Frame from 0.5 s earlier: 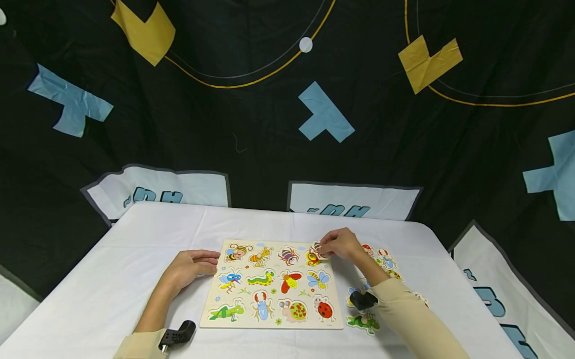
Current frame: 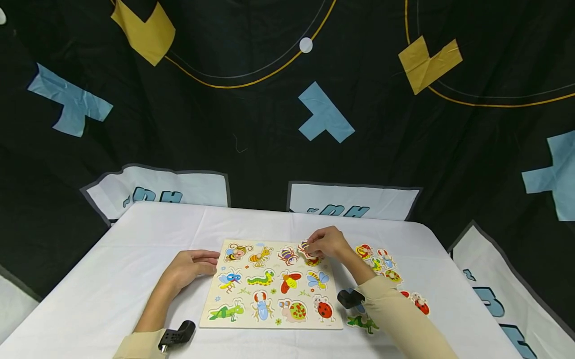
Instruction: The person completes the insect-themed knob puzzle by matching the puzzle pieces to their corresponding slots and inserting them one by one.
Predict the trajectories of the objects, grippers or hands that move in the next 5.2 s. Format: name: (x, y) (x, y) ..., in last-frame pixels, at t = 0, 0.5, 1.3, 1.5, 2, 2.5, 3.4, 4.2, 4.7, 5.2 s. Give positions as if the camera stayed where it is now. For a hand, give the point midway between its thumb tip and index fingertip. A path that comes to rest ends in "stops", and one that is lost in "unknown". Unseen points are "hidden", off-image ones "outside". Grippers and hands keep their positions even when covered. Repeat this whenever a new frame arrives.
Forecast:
spider puzzle piece: (306, 250) (297, 251) (288, 254) stops
right hand: (300, 246) (290, 246) (282, 249) (281, 250) (281, 252) (280, 253) (280, 253) (286, 251) (296, 246) (312, 245)

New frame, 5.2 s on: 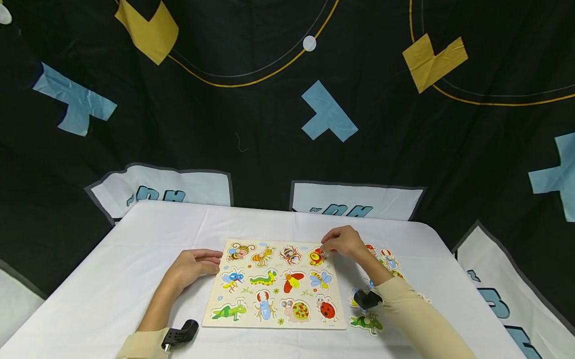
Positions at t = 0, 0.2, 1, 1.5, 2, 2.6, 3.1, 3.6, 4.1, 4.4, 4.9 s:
right hand: (315, 244) (321, 245) (340, 244) (347, 242) (355, 241) (358, 245) stops

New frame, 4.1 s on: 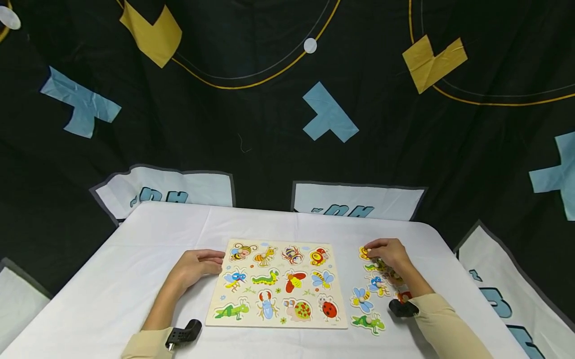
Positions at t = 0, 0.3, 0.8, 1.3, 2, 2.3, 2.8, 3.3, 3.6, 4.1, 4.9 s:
red and yellow bug puzzle piece: (367, 253) (366, 253) (367, 252) (365, 252) (356, 252) (351, 252) (343, 252) (334, 251) (328, 252) (319, 254) (317, 256)
right hand: (359, 249) (359, 249) (359, 249) (358, 248) (351, 247) (346, 248) (337, 248) (328, 246) (322, 248) (316, 249) (311, 252)

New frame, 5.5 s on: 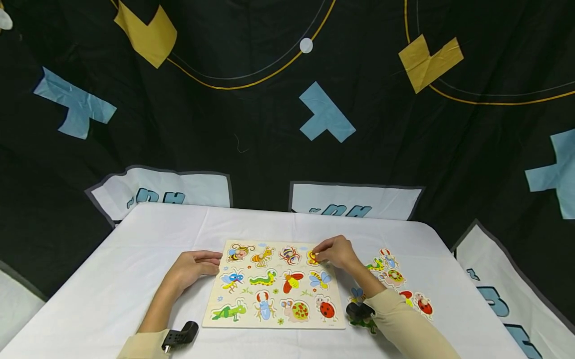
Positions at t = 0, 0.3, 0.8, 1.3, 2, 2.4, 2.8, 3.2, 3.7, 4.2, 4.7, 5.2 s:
right hand: (308, 254) (308, 255) (308, 254) (308, 254) (312, 251) (322, 251) (331, 254) (337, 257) (344, 262) (356, 269) (364, 278) (365, 283)

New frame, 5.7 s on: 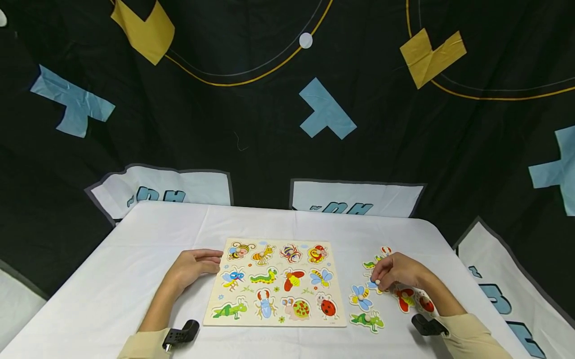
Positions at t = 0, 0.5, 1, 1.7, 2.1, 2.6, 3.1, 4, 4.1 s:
blue fly puzzle piece: (376, 284) (376, 285) (373, 283) (357, 278) (346, 275) (332, 272) (316, 271) (283, 270) (277, 270)
right hand: (367, 282) (367, 282) (366, 281) (348, 274) (338, 271) (325, 268) (307, 266) (277, 266) (272, 266)

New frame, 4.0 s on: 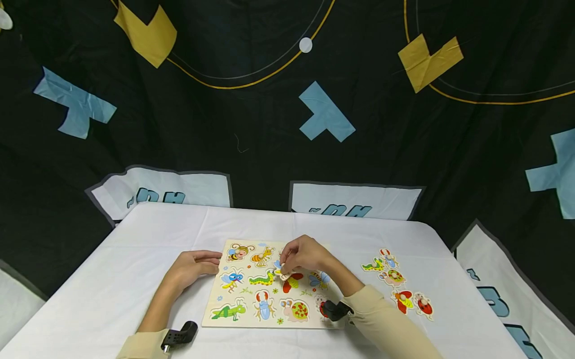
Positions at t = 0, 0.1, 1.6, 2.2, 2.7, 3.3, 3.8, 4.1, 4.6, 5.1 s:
blue fly puzzle piece: (282, 271) (276, 271) (234, 278) (230, 280) stops
right hand: (276, 267) (271, 267) (230, 274) (225, 277) stops

